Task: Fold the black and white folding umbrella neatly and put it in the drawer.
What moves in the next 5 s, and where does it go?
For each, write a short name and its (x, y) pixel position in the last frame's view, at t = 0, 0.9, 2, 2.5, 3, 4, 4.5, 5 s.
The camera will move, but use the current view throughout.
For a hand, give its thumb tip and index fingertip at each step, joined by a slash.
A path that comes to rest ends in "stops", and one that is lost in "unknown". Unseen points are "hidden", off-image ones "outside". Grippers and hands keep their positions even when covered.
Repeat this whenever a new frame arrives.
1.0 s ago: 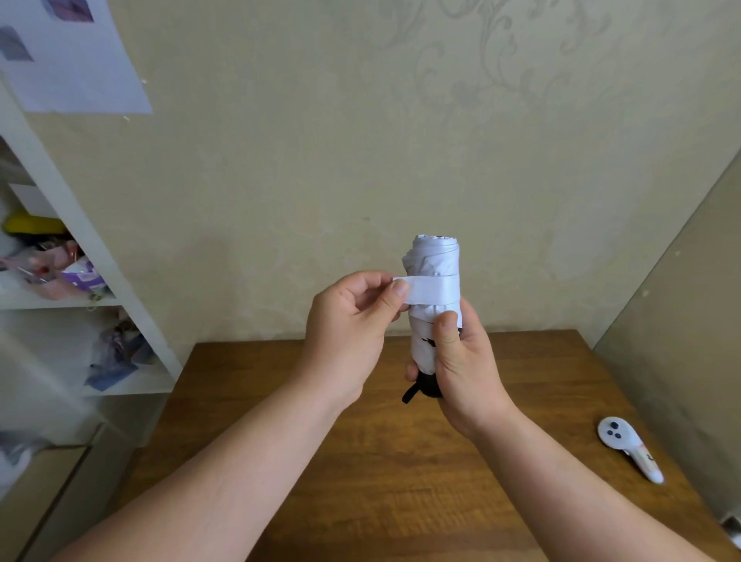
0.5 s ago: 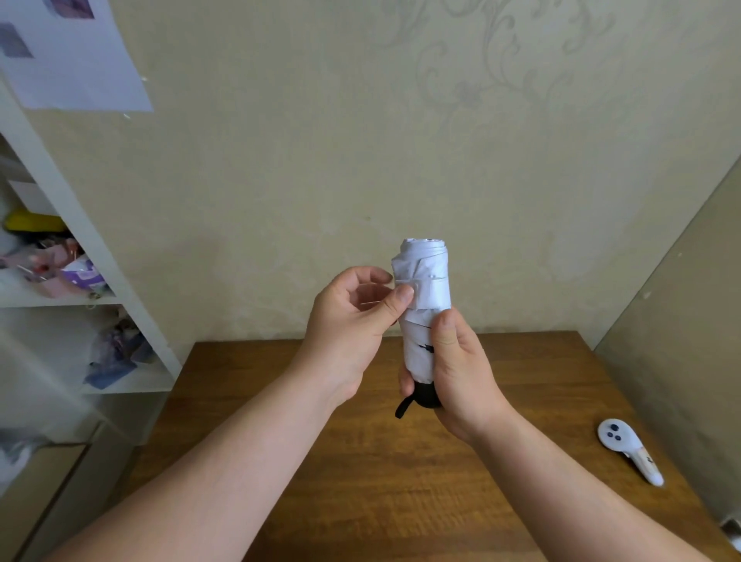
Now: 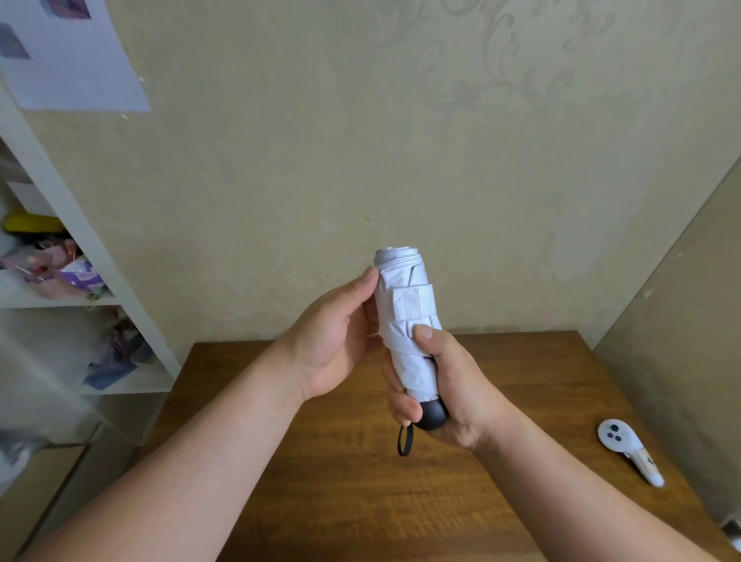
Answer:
black and white folding umbrella: (410, 334) (410, 322) outside outside outside outside hidden hidden
left hand: (381, 270)/(413, 287) (383, 274)/(384, 287) outside outside outside outside outside outside
right hand: (403, 333)/(386, 355) (421, 320)/(409, 345) outside outside outside outside outside outside

